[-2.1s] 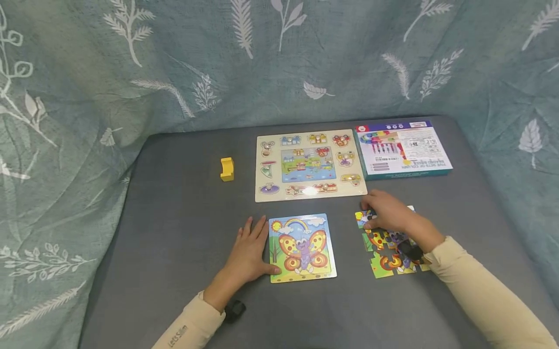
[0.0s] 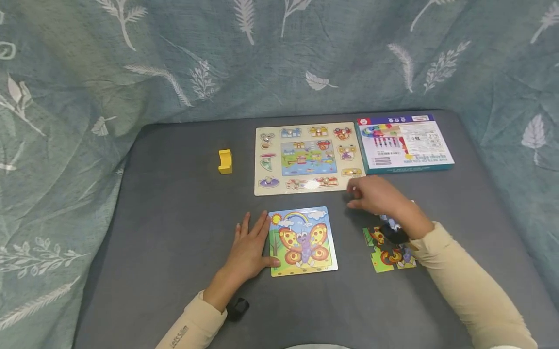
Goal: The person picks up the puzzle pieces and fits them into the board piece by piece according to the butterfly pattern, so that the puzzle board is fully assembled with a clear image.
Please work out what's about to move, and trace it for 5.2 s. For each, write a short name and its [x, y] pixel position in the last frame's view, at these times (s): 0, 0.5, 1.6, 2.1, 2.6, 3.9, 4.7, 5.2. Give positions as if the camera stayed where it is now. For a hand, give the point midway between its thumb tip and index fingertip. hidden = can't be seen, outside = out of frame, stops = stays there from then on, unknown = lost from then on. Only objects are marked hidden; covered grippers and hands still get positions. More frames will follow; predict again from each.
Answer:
rainbow puzzle piece: [385, 211] [384, 210] [293, 219] [298, 220] stops
cloud corner puzzle piece: [407, 208] [407, 208] [407, 208] [407, 208] [403, 204] [318, 216] stops
right hand: [333, 201] [372, 210] [286, 217] [292, 211] [379, 199] [305, 215] [342, 215] [361, 231]

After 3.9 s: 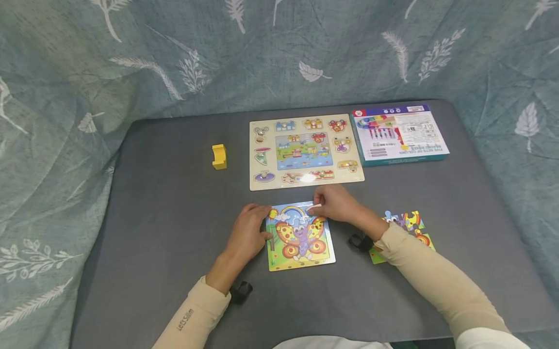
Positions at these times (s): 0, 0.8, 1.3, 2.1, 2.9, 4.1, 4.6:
spotted wing and tree puzzle piece: [371, 228] [371, 228] [370, 227] [282, 232] stops
butterfly face puzzle piece: [394, 219] [394, 219] [394, 219] [394, 219] [394, 219] [392, 217] [320, 227]
right hand: [301, 209] [338, 208] [357, 224] [275, 228] [273, 228] [376, 219] [311, 219]

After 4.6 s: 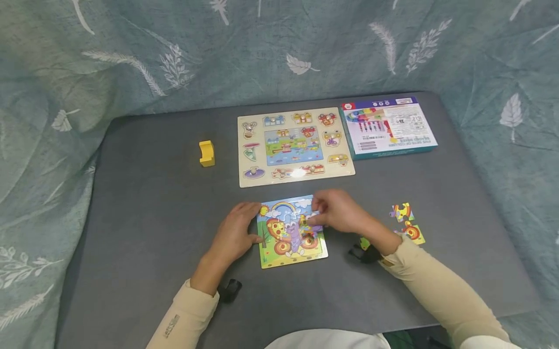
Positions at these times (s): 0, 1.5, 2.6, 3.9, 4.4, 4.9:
butterfly face puzzle piece: [312, 224] [291, 227] stops
yellow spotted wing puzzle piece: [403, 211] hidden [310, 222] stops
green grass corner puzzle piece: [365, 243] [365, 243] hidden [370, 244] [349, 236] [275, 249]

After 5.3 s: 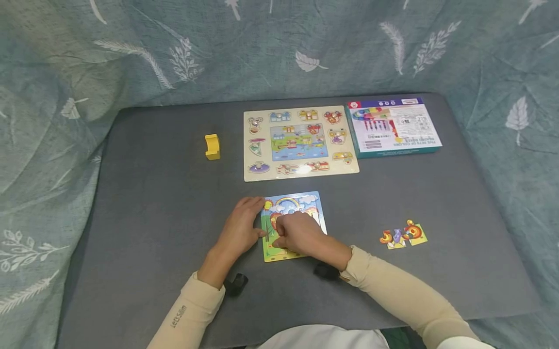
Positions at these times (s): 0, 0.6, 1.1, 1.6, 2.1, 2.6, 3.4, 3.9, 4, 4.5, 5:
butterfly tail puzzle piece: [394, 238] [392, 236] [390, 234] [364, 229] [293, 242] [292, 241] [294, 240] stops
orange wing corner puzzle piece: [416, 233] [416, 233] [416, 233] [416, 233] [416, 233] [416, 233] [416, 233] [417, 231] [416, 231] [373, 222] [319, 234]
right hand: [268, 240] [351, 226] [377, 238] [352, 226] [288, 236] [283, 237] [296, 229] [399, 229] [403, 232] [362, 223] [304, 232]

